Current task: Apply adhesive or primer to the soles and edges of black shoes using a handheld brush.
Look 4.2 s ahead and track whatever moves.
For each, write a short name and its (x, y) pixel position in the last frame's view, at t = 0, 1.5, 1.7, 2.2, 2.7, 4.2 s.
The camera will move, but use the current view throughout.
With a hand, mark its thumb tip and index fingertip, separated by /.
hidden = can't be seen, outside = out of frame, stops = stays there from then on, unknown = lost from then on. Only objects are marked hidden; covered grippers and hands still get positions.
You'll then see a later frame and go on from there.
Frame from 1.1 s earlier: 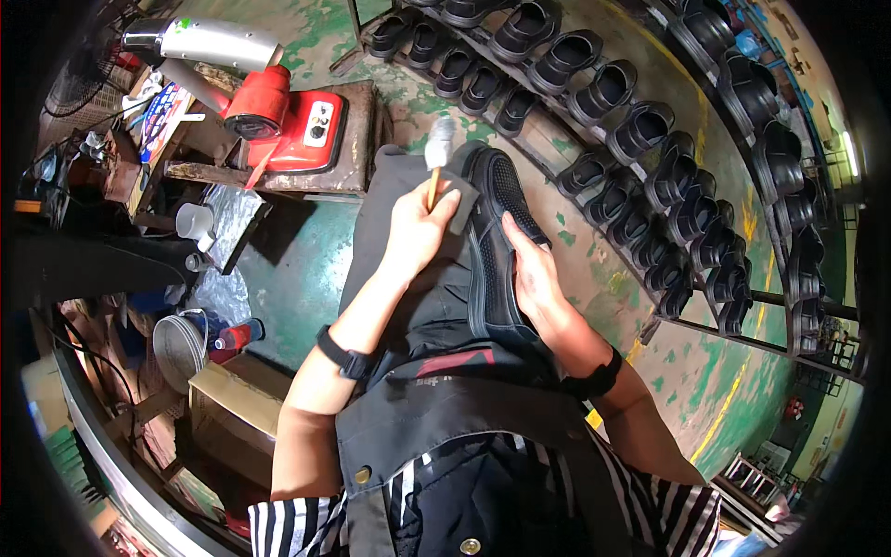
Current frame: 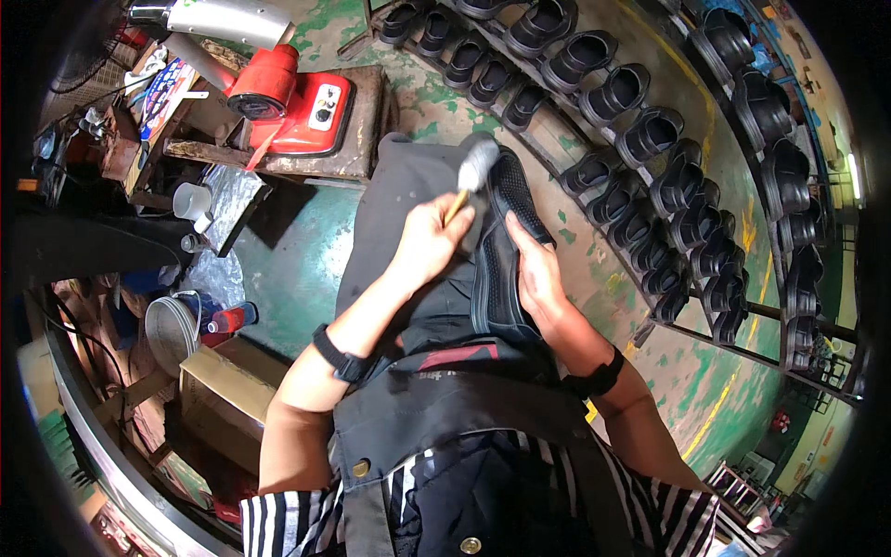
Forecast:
wooden-handled brush with white head: (468, 184) (374, 183) (312, 163) (394, 171) (418, 129) (418, 208)
small grey pad: hidden (393, 224) (345, 242) (409, 213) hidden hidden
black slip-on shoe: (504, 244) (507, 227) (472, 216) (471, 240) (484, 242) hidden
left hand: (470, 218)/(468, 218) (396, 210)/(397, 221) (342, 182)/(342, 198) (410, 203)/(410, 192) (419, 154)/(399, 147) (414, 220)/(413, 216)
right hand: (511, 214)/(500, 206) (529, 198)/(502, 200) (484, 270)/(479, 226) (473, 296)/(474, 242) (485, 287)/(486, 255) (514, 150)/(520, 144)

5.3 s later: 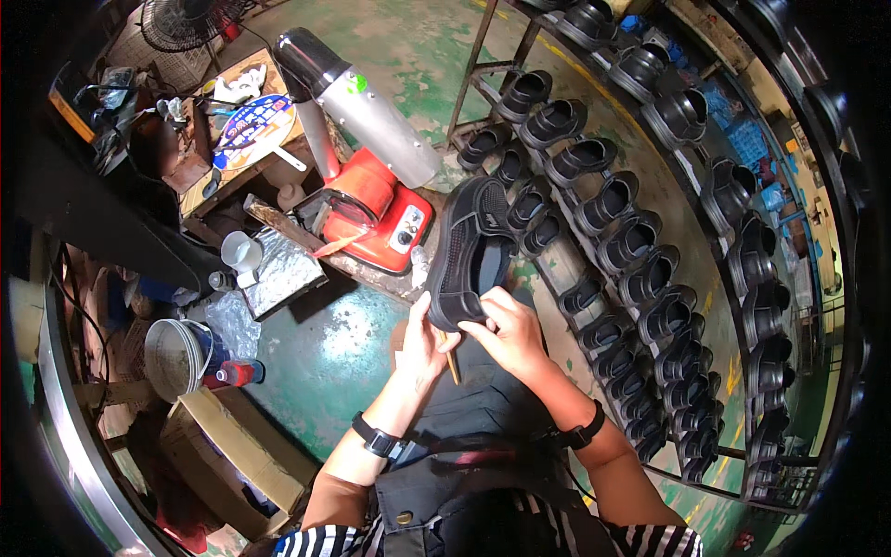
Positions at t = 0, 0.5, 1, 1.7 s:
wooden-handled brush with white head: (448, 355) (422, 305) (417, 308) (430, 329)
black slip-on shoe: (471, 251) (472, 261) (466, 233) (457, 235)
left hand: (423, 292)/(450, 293) (398, 273)/(438, 276) (382, 247)/(421, 245) (391, 268)/(428, 265)
right hand: (464, 325)/(480, 314) (555, 206)/(547, 196) (551, 185)/(538, 181) (536, 167)/(527, 160)

